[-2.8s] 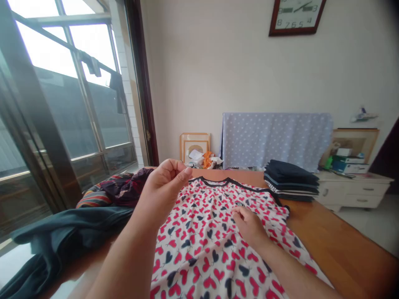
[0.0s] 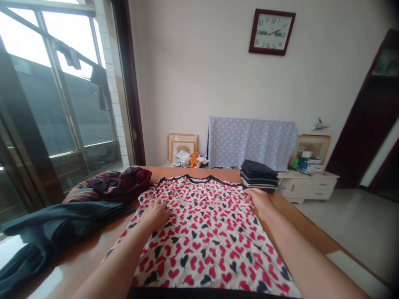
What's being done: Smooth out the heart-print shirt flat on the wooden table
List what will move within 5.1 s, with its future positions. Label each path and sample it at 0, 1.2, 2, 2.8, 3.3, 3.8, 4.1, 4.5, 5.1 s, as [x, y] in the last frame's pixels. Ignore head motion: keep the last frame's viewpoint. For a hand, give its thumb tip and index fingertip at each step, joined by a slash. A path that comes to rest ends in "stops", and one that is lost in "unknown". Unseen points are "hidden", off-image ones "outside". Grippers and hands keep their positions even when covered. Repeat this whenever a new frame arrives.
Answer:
heart-print shirt with black trim: [199, 224] [188, 222] [190, 217] [195, 214] [195, 213] [191, 213] [199, 216] stops
left hand: [171, 211]/[168, 210] [119, 195]/[119, 193] [120, 195]/[123, 195] [142, 201]/[144, 202] [142, 201]/[143, 201] [142, 208]/[141, 206] [142, 202]/[145, 197] [152, 209]/[155, 206] [152, 208]/[154, 205]
right hand: [245, 190]/[246, 193] [163, 196]/[163, 196] [128, 185]/[130, 185] [152, 179]/[152, 179] [155, 172]/[155, 170] unknown

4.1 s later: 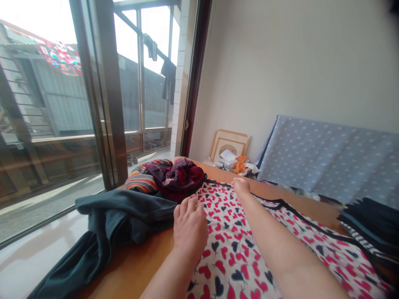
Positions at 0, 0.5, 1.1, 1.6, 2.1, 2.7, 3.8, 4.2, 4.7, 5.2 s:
heart-print shirt with black trim: [254, 248] [253, 245] [254, 248] [250, 246] [257, 260] [265, 265] [265, 265] [265, 265] [265, 265] outside
left hand: [204, 217]/[206, 207] [213, 230]/[214, 224] [214, 230]/[214, 223] [214, 231]/[214, 223] [219, 232]/[215, 223] [221, 234]/[212, 225] [175, 246]/[167, 254] [180, 279]/[160, 284] [173, 298]/[156, 290] [166, 296]/[148, 292]
right hand: [232, 180]/[231, 180] [233, 189]/[232, 188] [240, 192]/[238, 193] [276, 221]/[272, 222] outside outside outside outside unknown

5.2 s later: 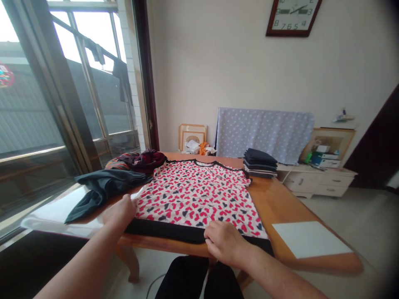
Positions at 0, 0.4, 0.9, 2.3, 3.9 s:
left hand: [138, 197]/[131, 204] [141, 196]/[134, 197] [189, 199]/[184, 203] [203, 184]/[201, 188] [203, 185]/[200, 189]
right hand: [210, 242]/[209, 243] [220, 228]/[219, 232] [258, 241]/[259, 243] [243, 177]/[247, 178] [229, 164]/[231, 163]

